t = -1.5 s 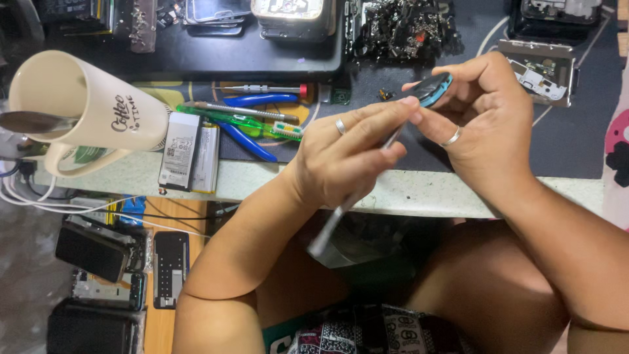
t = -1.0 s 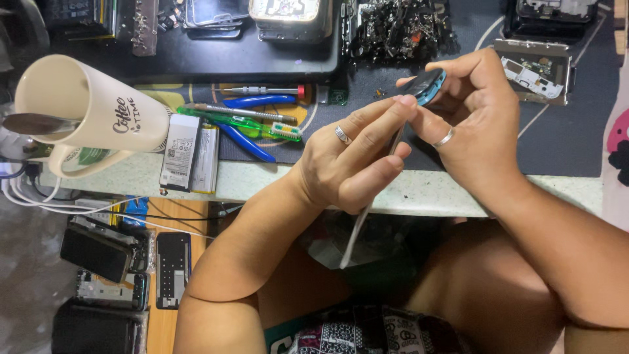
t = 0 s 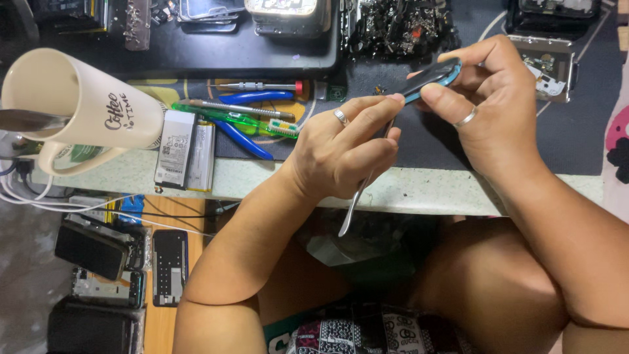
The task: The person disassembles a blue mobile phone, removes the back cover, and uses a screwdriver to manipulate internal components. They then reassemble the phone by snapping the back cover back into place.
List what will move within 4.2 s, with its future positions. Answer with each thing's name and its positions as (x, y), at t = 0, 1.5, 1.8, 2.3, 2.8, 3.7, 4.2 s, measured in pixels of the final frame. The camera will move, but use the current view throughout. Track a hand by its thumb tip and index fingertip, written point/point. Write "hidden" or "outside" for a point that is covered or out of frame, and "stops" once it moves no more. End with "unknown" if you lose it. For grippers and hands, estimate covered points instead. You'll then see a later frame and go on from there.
blue mobile phone: (434, 83) (437, 95) (438, 94) (439, 93) (438, 95) (432, 104) (435, 108)
black phone back cover: (428, 77) (432, 89) (432, 88) (433, 87) (433, 89) (426, 98) (413, 81)
metal pry tool: (366, 181) (350, 174) (360, 184) (348, 173) (348, 179) (351, 190) (311, 158)
left hand: (397, 130)/(379, 141) (386, 140)/(374, 152) (399, 145)/(381, 151) (390, 137)/(377, 143) (384, 144)/(371, 154) (387, 154)/(371, 159) (357, 125)/(342, 125)
right hand: (427, 82)/(449, 66) (411, 114)/(451, 54) (419, 116)/(455, 51) (417, 110)/(457, 50) (416, 110)/(456, 52) (421, 117)/(453, 53) (435, 134)/(451, 48)

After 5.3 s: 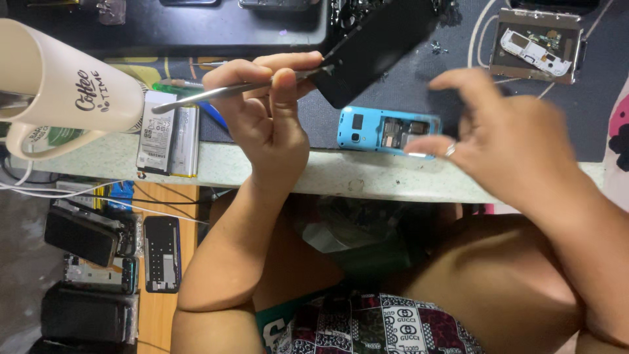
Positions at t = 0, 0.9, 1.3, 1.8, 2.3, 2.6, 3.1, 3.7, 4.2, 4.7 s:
blue mobile phone: (389, 131) (389, 131) (389, 131) (396, 118) (419, 88) (493, 21) (490, 23) (435, 84) (383, 142) (381, 139)
black phone back cover: (375, 47) (475, 107) (495, 118) (529, 133) stops
metal pry tool: (236, 89) (228, 88) (352, 140) (351, 140) (308, 78) (291, 77) (375, 124) outside (261, 51) (249, 91)
left hand: (287, 78)/(266, 74) (280, 75)/(275, 81) (372, 136)/(368, 104) (384, 145)/(384, 90) (395, 87)/(375, 57) (336, 83)/(380, 66) (439, 98)/(446, 80) outside (251, 42)/(257, 44) (209, 81)/(217, 76)
right hand: (414, 154)/(446, 88) (513, 87)/(504, 87) (524, 109)/(521, 100) (412, 157)/(408, 91) (437, 88)/(407, 79) (548, 14)/(466, 25) (539, 20)/(476, 16) (440, 94)/(433, 81) (392, 136)/(387, 115) (384, 172)/(373, 124)

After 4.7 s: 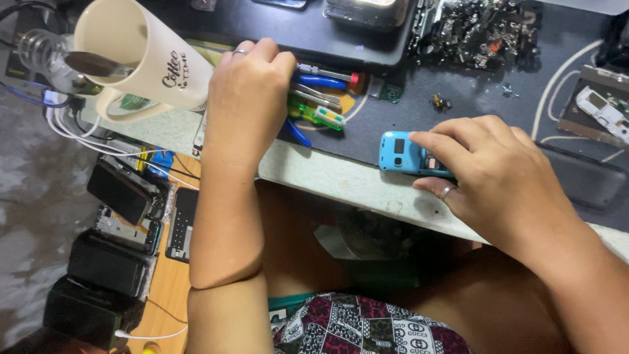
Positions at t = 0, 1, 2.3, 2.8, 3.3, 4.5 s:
metal pry tool: (307, 89) hidden (293, 83) stops
red-capped precision screwdriver: (329, 74) (379, 83) hidden (419, 99) (414, 100) (419, 111)
left hand: (277, 75)/(284, 72) (366, 82)/(381, 70) (416, 99)/(431, 88) (421, 103)/(431, 73) (417, 105)/(430, 74) (440, 120)/(450, 82)

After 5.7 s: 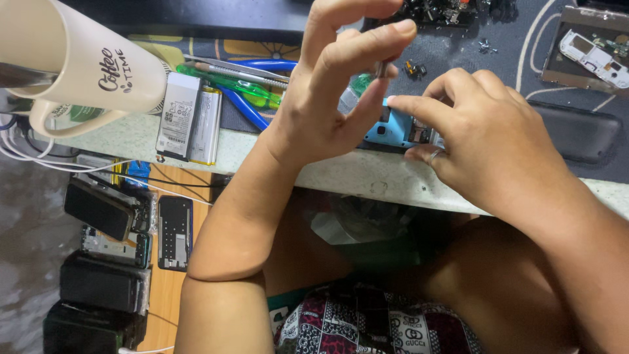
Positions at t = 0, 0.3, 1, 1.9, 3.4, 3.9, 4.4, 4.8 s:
red-capped precision screwdriver: (381, 67) (379, 75) (378, 68) (384, 57) (403, 89) (410, 85) (410, 82) (407, 87)
left hand: (405, 88)/(400, 37) (390, 93)/(399, 39) (394, 80)/(385, 29) (393, 84)/(391, 22) (417, 105)/(415, 55) (406, 92)/(417, 58) (404, 92)/(411, 55) (410, 93)/(422, 60)
right hand: (413, 158)/(398, 103) (411, 159)/(401, 107) (412, 161)/(397, 106) (414, 157)/(398, 107) (399, 154)/(424, 47) (396, 156)/(421, 36) stops

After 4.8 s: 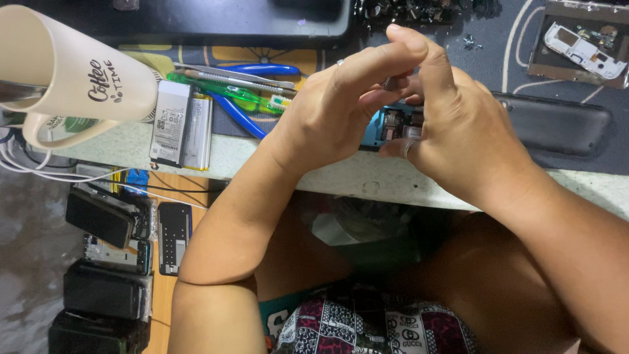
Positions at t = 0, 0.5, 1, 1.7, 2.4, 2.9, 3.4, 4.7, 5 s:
blue mobile phone: (388, 126) (389, 125) (390, 124) (389, 125) (389, 125) (404, 107) (402, 105) stops
red-capped precision screwdriver: (389, 82) (391, 78) (392, 78) (390, 84) (382, 75) (364, 77) (348, 78) (350, 71) (352, 80)
left hand: (395, 88)/(400, 54) (399, 89)/(399, 41) (403, 98)/(399, 42) (402, 97)/(405, 52) (400, 87)/(392, 34) (382, 89)/(359, 36) (367, 75)/(347, 33) (364, 79)/(351, 38) (360, 81)/(354, 44)
right hand: (385, 150)/(399, 29) (385, 148)/(405, 25) (386, 150)/(416, 11) (391, 148)/(414, 10) (384, 155)/(414, 10) (398, 139)/(398, 66) (397, 135)/(395, 82) stops

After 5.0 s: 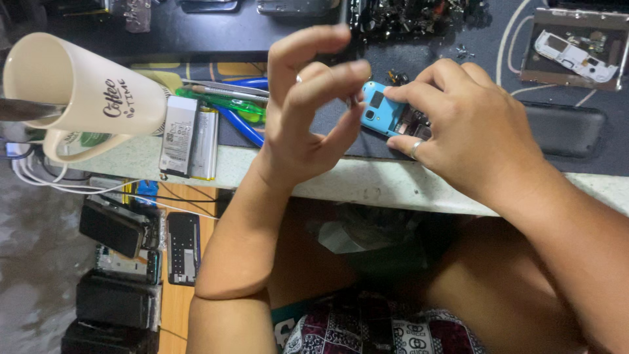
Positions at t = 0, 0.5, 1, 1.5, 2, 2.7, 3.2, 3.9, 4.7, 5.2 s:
red-capped precision screwdriver: (352, 97) (349, 99) (348, 98) (342, 95) (370, 112) (399, 124) hidden hidden hidden hidden
left hand: (360, 98)/(352, 66) (366, 104)/(349, 64) (362, 103)/(350, 64) (357, 98)/(333, 56) (382, 121)/(367, 78) (376, 131)/(397, 109) (392, 139)/(394, 113) (386, 131)/(401, 106) (388, 138)/(390, 108) (387, 133)/(390, 110)
right hand: (394, 147)/(391, 95) (395, 146)/(392, 95) (394, 149)/(393, 95) (394, 149)/(393, 95) (389, 149)/(389, 100) (391, 152)/(385, 97) (394, 148)/(386, 97) (390, 151)/(390, 102) (407, 156)/(398, 107) (408, 157)/(393, 107)

